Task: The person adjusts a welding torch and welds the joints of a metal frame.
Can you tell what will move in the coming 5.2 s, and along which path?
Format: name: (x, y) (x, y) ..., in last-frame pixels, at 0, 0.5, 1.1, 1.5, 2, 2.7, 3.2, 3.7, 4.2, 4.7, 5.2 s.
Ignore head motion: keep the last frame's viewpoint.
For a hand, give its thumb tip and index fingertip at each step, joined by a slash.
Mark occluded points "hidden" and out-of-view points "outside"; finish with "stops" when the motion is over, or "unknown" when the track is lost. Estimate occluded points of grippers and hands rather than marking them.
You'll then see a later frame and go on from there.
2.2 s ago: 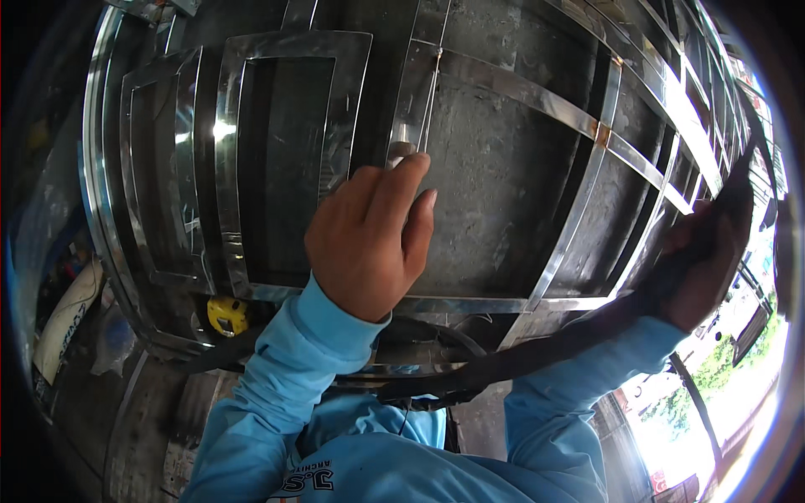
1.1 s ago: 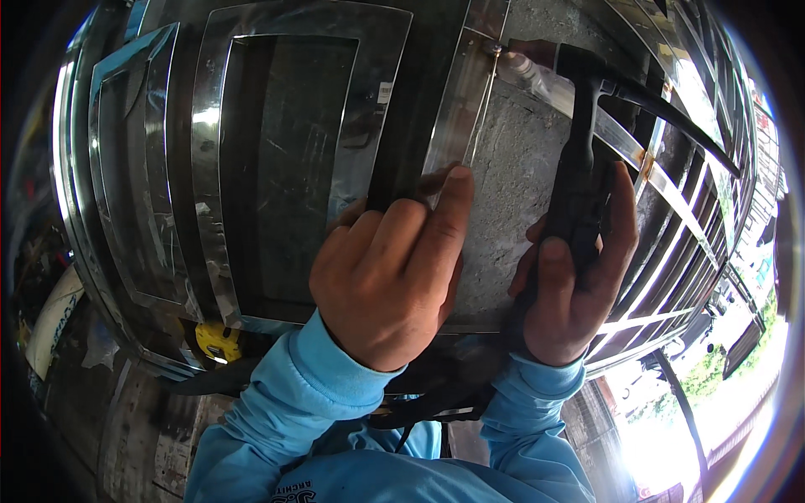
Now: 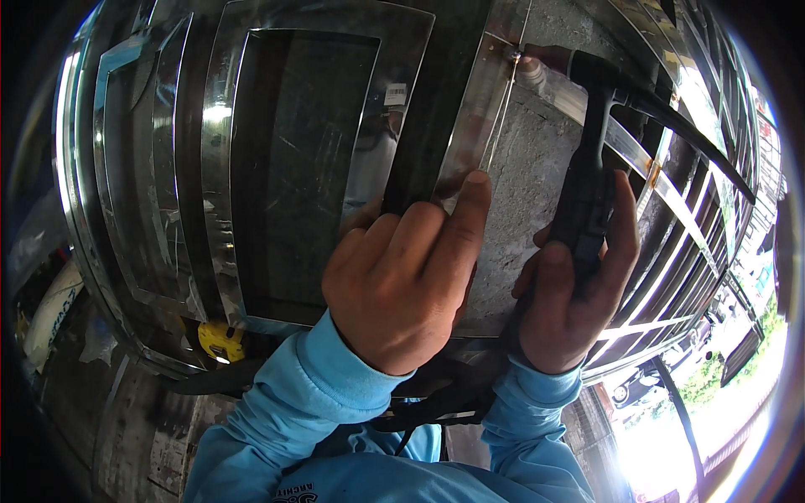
right hand: (557, 245)/(619, 188) (561, 244)/(619, 183) (556, 245)/(616, 192) (552, 247)/(611, 189) (554, 252)/(614, 190) (554, 245)/(613, 192) (551, 251)/(610, 191) (551, 256)/(609, 188) (556, 254)/(617, 192) (556, 253)/(621, 192) (547, 257)/(606, 193)

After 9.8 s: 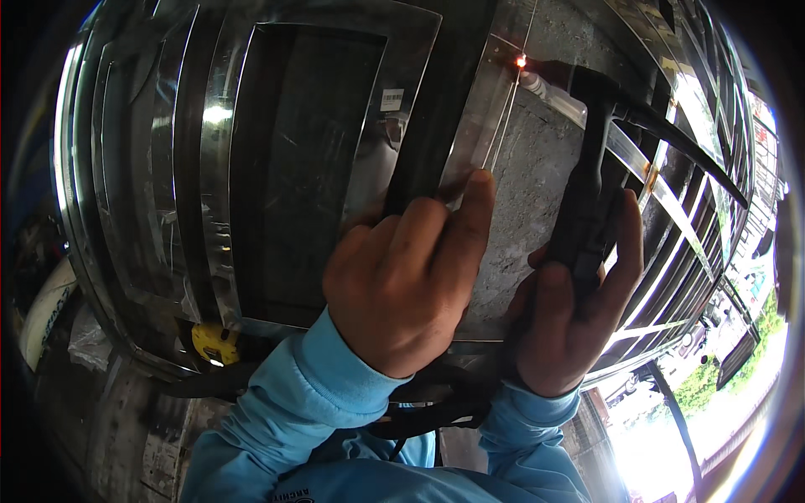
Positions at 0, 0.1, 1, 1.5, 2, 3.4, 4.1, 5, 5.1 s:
black TIG welding torch: (585, 186) (586, 186) (578, 192) (608, 197) (587, 188) (674, 248) (590, 191) stops
right hand: (562, 262)/(628, 203) (562, 262)/(625, 204) (537, 271)/(626, 235) (581, 265)/(642, 219) (563, 263)/(622, 200) (636, 314)/(685, 257) (569, 264)/(625, 200) stops

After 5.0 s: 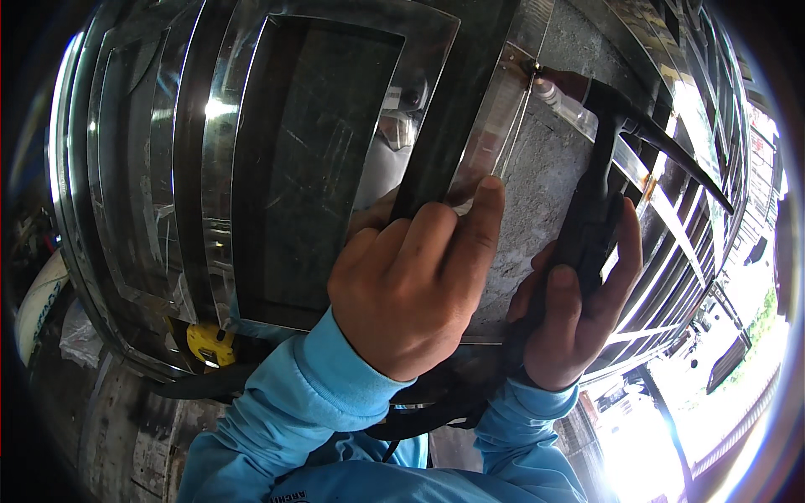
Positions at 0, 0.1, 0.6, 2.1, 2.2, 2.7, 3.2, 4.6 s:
black TIG welding torch: (591, 197) (592, 198) (589, 197) (624, 217) (621, 210) (597, 197) (589, 192) (584, 196)
right hand: (566, 266)/(624, 205) (567, 267)/(624, 205) (565, 267)/(622, 205) (594, 272)/(652, 224) (588, 272)/(648, 224) (568, 264)/(631, 213) (563, 264)/(624, 204) (556, 269)/(617, 206)

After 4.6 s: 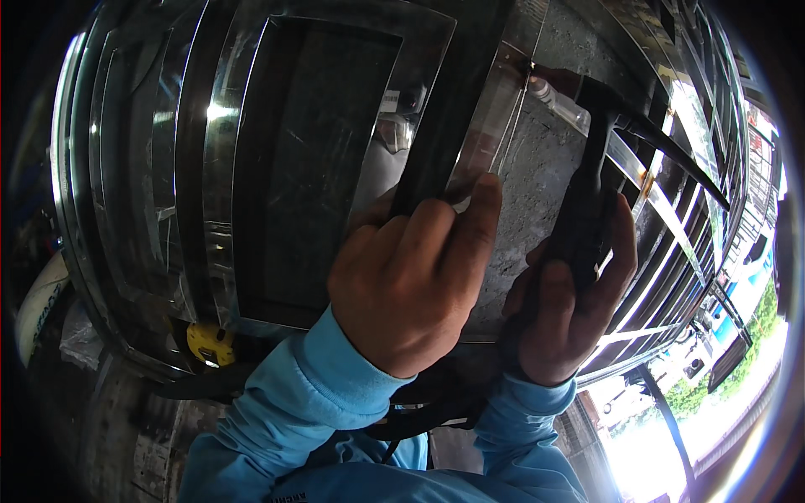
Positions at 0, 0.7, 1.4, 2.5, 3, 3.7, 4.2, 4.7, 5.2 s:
black TIG welding torch: (584, 192) (585, 191) (584, 190) (599, 198) (592, 193) (584, 191) (586, 192) (585, 194) (579, 195)
right hand: (557, 265)/(617, 202) (564, 259)/(614, 199) (560, 259)/(614, 198) (578, 260)/(631, 210) (568, 259)/(626, 207) (559, 263)/(614, 202) stops

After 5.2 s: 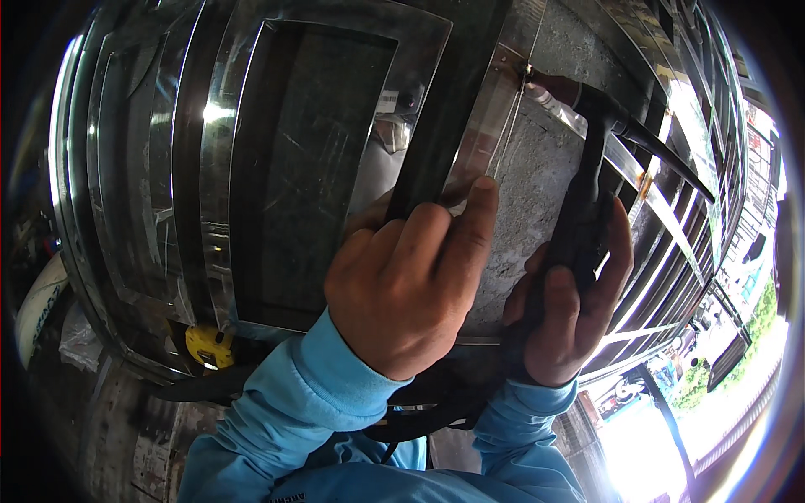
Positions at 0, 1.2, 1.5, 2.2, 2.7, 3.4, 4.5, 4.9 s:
black TIG welding torch: (581, 197) (711, 399) (687, 275) (607, 197) (597, 189) (595, 184) stops
left hand: (442, 249)/(484, 187) (444, 213)/(472, 171) (475, 227)/(491, 172) (541, 301)/(588, 208) (534, 301)/(577, 203) (528, 299)/(577, 200) stops
right hand: (564, 266)/(612, 203) (706, 400)/(718, 393) (672, 324)/(707, 269) (597, 261)/(642, 197) (587, 251)/(629, 184) (581, 249)/(630, 185) (583, 247)/(630, 182) (578, 253)/(628, 186)

